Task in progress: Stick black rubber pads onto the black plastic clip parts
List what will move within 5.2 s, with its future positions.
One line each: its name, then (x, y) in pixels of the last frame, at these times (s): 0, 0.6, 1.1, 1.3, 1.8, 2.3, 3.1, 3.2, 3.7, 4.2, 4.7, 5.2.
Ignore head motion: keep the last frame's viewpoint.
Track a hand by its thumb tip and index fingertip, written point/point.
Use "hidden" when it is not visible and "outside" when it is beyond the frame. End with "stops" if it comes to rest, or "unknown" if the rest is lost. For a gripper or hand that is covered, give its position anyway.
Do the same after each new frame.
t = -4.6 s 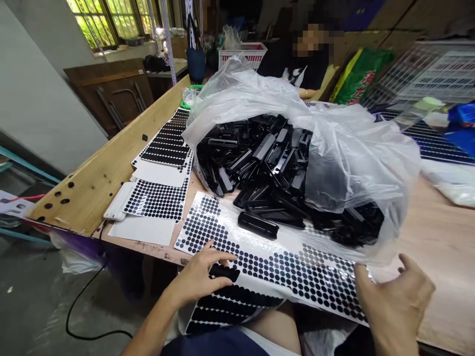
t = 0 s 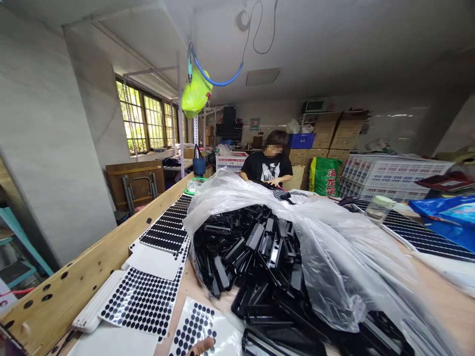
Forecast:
black plastic clip: (263, 346) (263, 346) (263, 346) (263, 346) (263, 346) outside outside outside outside outside stops

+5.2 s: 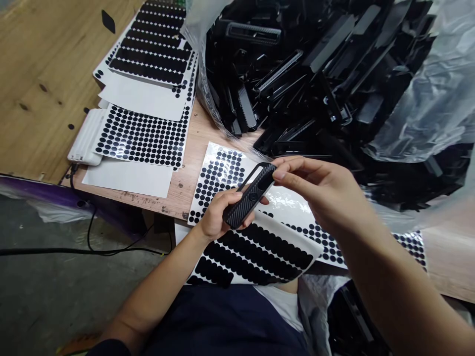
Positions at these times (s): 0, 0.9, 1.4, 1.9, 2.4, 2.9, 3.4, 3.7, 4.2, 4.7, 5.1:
oblong black rubber pad: (266, 177) (268, 178) (265, 179) (264, 179) (263, 179) (264, 180) (262, 178) (259, 178) (265, 177) (246, 171) (249, 172)
left hand: (244, 190)/(265, 199) (242, 190)/(264, 199) (242, 190)/(263, 196) (242, 190)/(266, 198) (242, 191)/(265, 200) (242, 191)/(264, 205) (242, 189)/(263, 203) (237, 188)/(249, 205) (243, 188)/(260, 201) (234, 185)/(247, 184) (238, 186)/(250, 180)
right hand: (270, 173)/(275, 178) (273, 174)/(277, 176) (271, 174)/(274, 177) (269, 174)/(271, 176) (270, 174)/(271, 175) (273, 174)/(271, 175) (272, 179)/(267, 174) (253, 185)/(259, 158) (262, 177)/(254, 178) (257, 198)/(255, 202) (256, 190)/(260, 196)

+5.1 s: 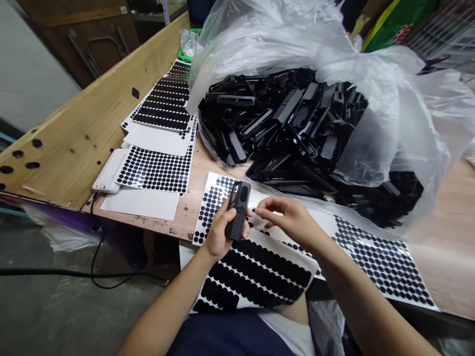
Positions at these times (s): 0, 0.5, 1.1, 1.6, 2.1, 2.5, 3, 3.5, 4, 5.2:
black plastic clip: (237, 210) (239, 210) (237, 210) (238, 210) (234, 209) (232, 208) (234, 212) (222, 205) (227, 206) (226, 205)
black plastic clip: hidden hidden hidden hidden (293, 183) (267, 212) (246, 219) (234, 209) (239, 214) (239, 214)
oblong black rubber pad: (243, 194) (246, 194) (244, 193) (244, 193) (234, 191) (232, 189) hidden hidden hidden hidden
round black rubber pad: (255, 210) (243, 210) (241, 210) (242, 210) hidden hidden hidden hidden hidden hidden
left hand: (236, 206)/(246, 201) (239, 208)/(247, 198) (238, 206)/(245, 199) (242, 206)/(246, 201) (237, 203)/(240, 202) (236, 202)/(242, 206) (242, 211)/(248, 214) (226, 198)/(236, 205) (230, 200)/(240, 203) (232, 201)/(239, 202)
right hand: (252, 209)/(256, 215) (238, 210)/(246, 213) (235, 207)/(245, 212) (238, 206)/(254, 206) (289, 174)/(286, 173) (267, 201)/(253, 194) (246, 211)/(237, 184) (242, 194)/(239, 196) (244, 207)/(252, 214) (234, 209)/(245, 217)

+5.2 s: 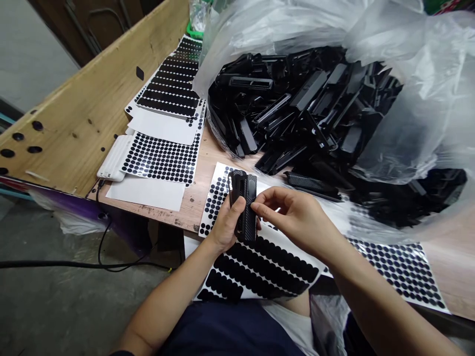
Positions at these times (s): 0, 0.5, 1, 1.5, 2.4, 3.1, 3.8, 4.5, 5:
black plastic clip: (235, 198) (234, 198) (242, 204) (244, 206) (242, 206) (242, 207) hidden hidden hidden
black plastic clip: (249, 208) (246, 205) (252, 218) (253, 220) (251, 221) (249, 221) (377, 273) hidden hidden
black plastic clip: hidden hidden hidden hidden hidden hidden hidden (298, 176) (256, 218)
oblong black rubber pad: hidden (258, 218) (283, 198) (266, 202) (264, 202) (262, 203) hidden hidden hidden
left hand: (243, 194)/(248, 195) (236, 189)/(253, 199) (249, 200)/(257, 206) (250, 202)/(259, 208) (249, 202)/(260, 206) (248, 202)/(259, 207) (261, 198)/(265, 187) (254, 197)/(258, 194) (257, 202)/(265, 197)
right hand: (246, 203)/(256, 211) (263, 208)/(262, 210) (289, 196)/(290, 202) (271, 199)/(275, 204) (268, 197)/(273, 203) (268, 199)/(268, 202) (380, 281)/(356, 250) (311, 183)/(299, 166) (282, 216)/(259, 196)

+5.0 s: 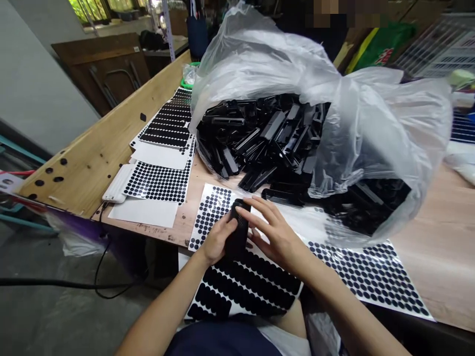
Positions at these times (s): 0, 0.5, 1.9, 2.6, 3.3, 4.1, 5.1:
black plastic clip: (237, 229) (235, 229) (227, 219) (227, 219) (228, 220) (219, 214) (233, 220)
black plastic clip: hidden (246, 208) hidden hidden (278, 223) (278, 223) hidden
left hand: (235, 215)/(245, 212) (233, 212)/(241, 208) (224, 210)/(235, 219) (224, 210)/(236, 220) (224, 210)/(236, 216) (217, 205)/(227, 213) (230, 213)/(245, 213)
right hand: (259, 228)/(235, 210) (245, 210)/(244, 195) (229, 216)/(237, 221) (225, 218)/(234, 221) (224, 216)/(232, 222) (244, 227)/(243, 228) (241, 201)/(245, 204)

